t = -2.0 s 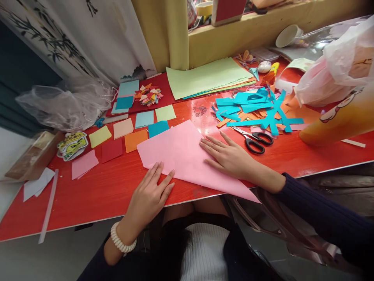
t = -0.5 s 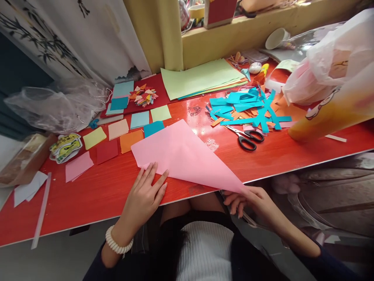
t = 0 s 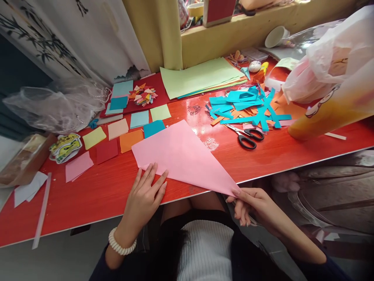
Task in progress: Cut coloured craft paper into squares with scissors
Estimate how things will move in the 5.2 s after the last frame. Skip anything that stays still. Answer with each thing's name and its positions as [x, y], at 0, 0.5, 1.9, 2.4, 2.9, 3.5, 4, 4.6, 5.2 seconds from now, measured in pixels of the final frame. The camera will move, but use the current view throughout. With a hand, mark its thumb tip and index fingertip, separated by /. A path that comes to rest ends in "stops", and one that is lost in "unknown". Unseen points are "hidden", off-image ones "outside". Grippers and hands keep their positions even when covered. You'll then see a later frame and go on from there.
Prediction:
large folded pink paper sheet: [180, 155] [179, 155] [183, 168] [177, 183] [174, 191] [179, 180] [179, 180] [179, 174] [181, 175]
black-handled scissors: [243, 133] [243, 133] [243, 133] [243, 133] [243, 133] [242, 139] [259, 178] [216, 232] [224, 217]
left hand: [163, 185]/[168, 170] [195, 203]/[197, 181] [153, 193]/[140, 175] [177, 214]/[179, 231] [154, 221]/[162, 213] [136, 145]/[129, 134] [178, 246]/[177, 258] [179, 199]/[193, 210] [182, 201]/[195, 210]
right hand: [231, 189]/[227, 203] [228, 192]/[227, 206] [250, 234]/[255, 252] [193, 238]/[213, 265] [259, 147]/[254, 142] [247, 145]/[252, 135] [252, 196]/[242, 175] [206, 257]/[200, 235] [226, 239]/[221, 221]

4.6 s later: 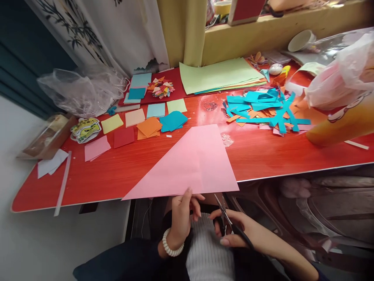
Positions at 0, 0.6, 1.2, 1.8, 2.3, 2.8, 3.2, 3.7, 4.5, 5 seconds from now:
large folded pink paper sheet: [192, 165] [193, 166] [199, 162] [196, 152] [198, 152] stops
black-handled scissors: [228, 220] [235, 209] [249, 142] [244, 136] stops
left hand: [192, 188]/[204, 200] [194, 190]/[206, 200] [197, 200]/[200, 181] [198, 184]/[204, 174] [198, 183]/[204, 174] [178, 132]/[188, 126] [184, 129]/[192, 125] [186, 130]/[192, 127] [192, 127]/[191, 131] [198, 124]/[192, 125]
right hand: [218, 241]/[210, 222] [236, 229]/[230, 214] [251, 146]/[253, 131] [212, 168]/[202, 155] [214, 186]/[203, 177] [215, 185]/[202, 179] stops

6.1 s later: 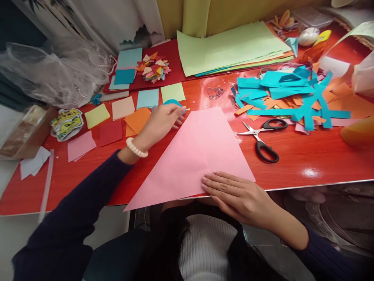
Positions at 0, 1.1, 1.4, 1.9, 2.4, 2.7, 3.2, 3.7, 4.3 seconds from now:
large folded pink paper sheet: [197, 157] [196, 158] [196, 158] [196, 160] [195, 162] [195, 162] [193, 162] [193, 161] [191, 165]

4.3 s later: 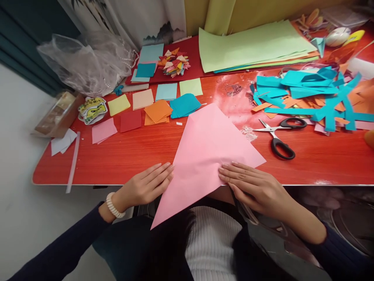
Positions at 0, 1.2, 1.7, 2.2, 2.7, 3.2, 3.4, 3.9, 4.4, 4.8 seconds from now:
large folded pink paper sheet: [207, 154] [206, 153] [206, 153] [206, 153] [206, 153] [205, 161] [205, 160] [208, 163] stops
black-handled scissors: [272, 130] [272, 130] [272, 130] [275, 142] [283, 222] [240, 221] [241, 215] stops
right hand: [231, 186]/[218, 179] [250, 184]/[236, 171] [278, 151]/[290, 130] [275, 151]/[276, 147] [299, 252]/[253, 213] [235, 232]/[226, 219] [235, 224]/[227, 215] [239, 225]/[227, 215] [239, 225]/[225, 216] [235, 224]/[225, 220]

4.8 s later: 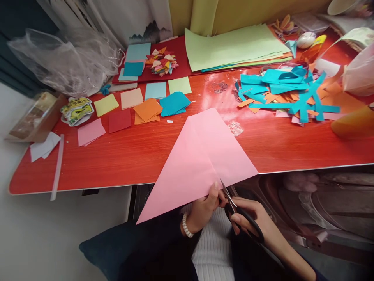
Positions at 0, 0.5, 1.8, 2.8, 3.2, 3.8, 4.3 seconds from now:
large folded pink paper sheet: [201, 158] [201, 157] [203, 161] [210, 170] stops
left hand: [217, 182]/[223, 204] [216, 181]/[222, 203] [219, 183]/[224, 208] [228, 200]/[234, 233] [229, 200]/[239, 240] [224, 195]/[230, 224] [226, 195]/[235, 233]
right hand: [227, 212]/[219, 211] [223, 219]/[220, 215] [220, 213]/[235, 230] [231, 214]/[234, 225] [230, 214]/[235, 226] [224, 214]/[238, 226] [224, 209]/[235, 224]

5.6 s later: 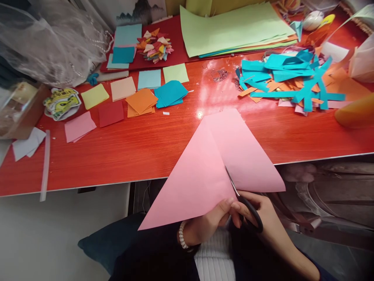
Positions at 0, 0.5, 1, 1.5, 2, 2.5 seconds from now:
large folded pink paper sheet: [213, 168] [214, 170] [216, 173] [215, 174] [218, 176] [219, 178]
left hand: [230, 197]/[239, 230] [233, 200]/[238, 234] [239, 204]/[242, 239] [239, 208]/[240, 240] [241, 212]/[241, 247] [245, 218]/[244, 250]
right hand: [225, 205]/[236, 215] [226, 208]/[224, 200] [226, 205]/[223, 194] [228, 202]/[223, 193] [228, 199]/[224, 197] [229, 198]/[221, 191]

